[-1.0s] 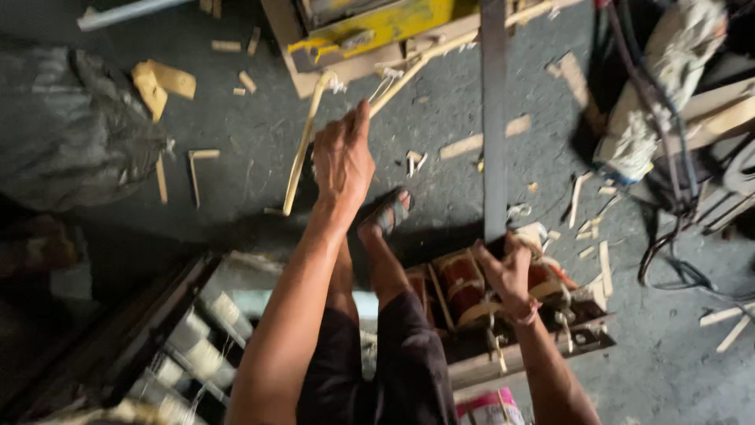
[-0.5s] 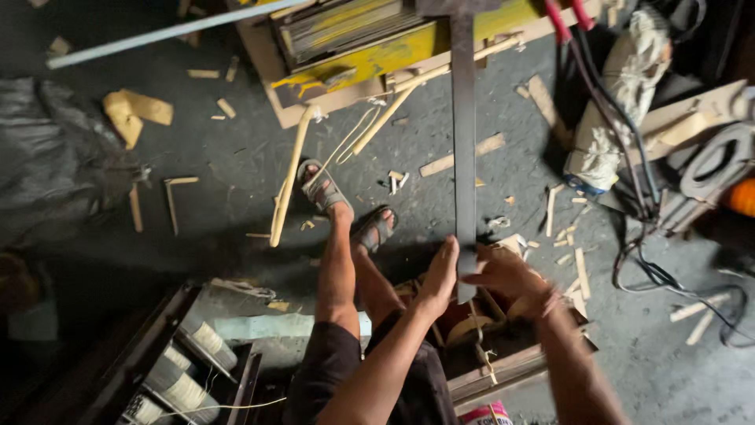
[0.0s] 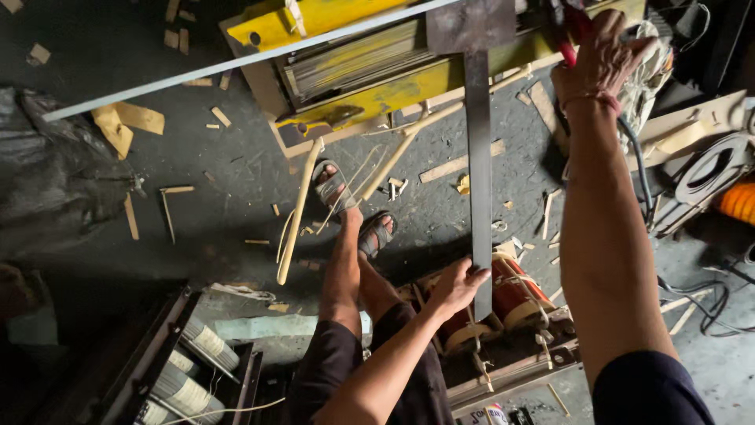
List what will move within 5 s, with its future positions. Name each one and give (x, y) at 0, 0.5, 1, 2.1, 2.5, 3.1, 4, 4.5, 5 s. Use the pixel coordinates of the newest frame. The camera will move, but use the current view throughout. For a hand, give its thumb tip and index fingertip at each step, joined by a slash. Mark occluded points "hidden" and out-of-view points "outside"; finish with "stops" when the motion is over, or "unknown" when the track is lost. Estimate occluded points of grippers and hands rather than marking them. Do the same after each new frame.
long flat metal bar with square plate end: (479, 136) (479, 136) (452, 125) (377, 215) (340, 213) (329, 199) (333, 177) (331, 176) (314, 172)
red-handled pliers: (570, 24) (499, 51) (449, 264) (417, 352) (328, 339) (311, 323) (287, 287) (279, 273) (294, 260)
long thin light-grey metal strip: (260, 57) (260, 57) (260, 57) (260, 57) (269, 51) (241, 60) (250, 56) (258, 54) (260, 59)
left hand: (487, 270)/(482, 264) (485, 269)/(481, 262) (436, 282)/(431, 272) (151, 192)/(147, 177) (159, 67)/(144, 51) (155, 80)/(143, 93) (159, 83)/(154, 90) (159, 82)/(155, 86) (169, 87)/(163, 94)
right hand: (557, 55)/(604, 1) (505, 107)/(502, 122) (435, 243)/(457, 226) (412, 345)/(434, 318) (341, 339)/(366, 318) (311, 330)/(340, 311) (297, 295)/(326, 280) (295, 293)/(324, 279) (321, 269)/(334, 260)

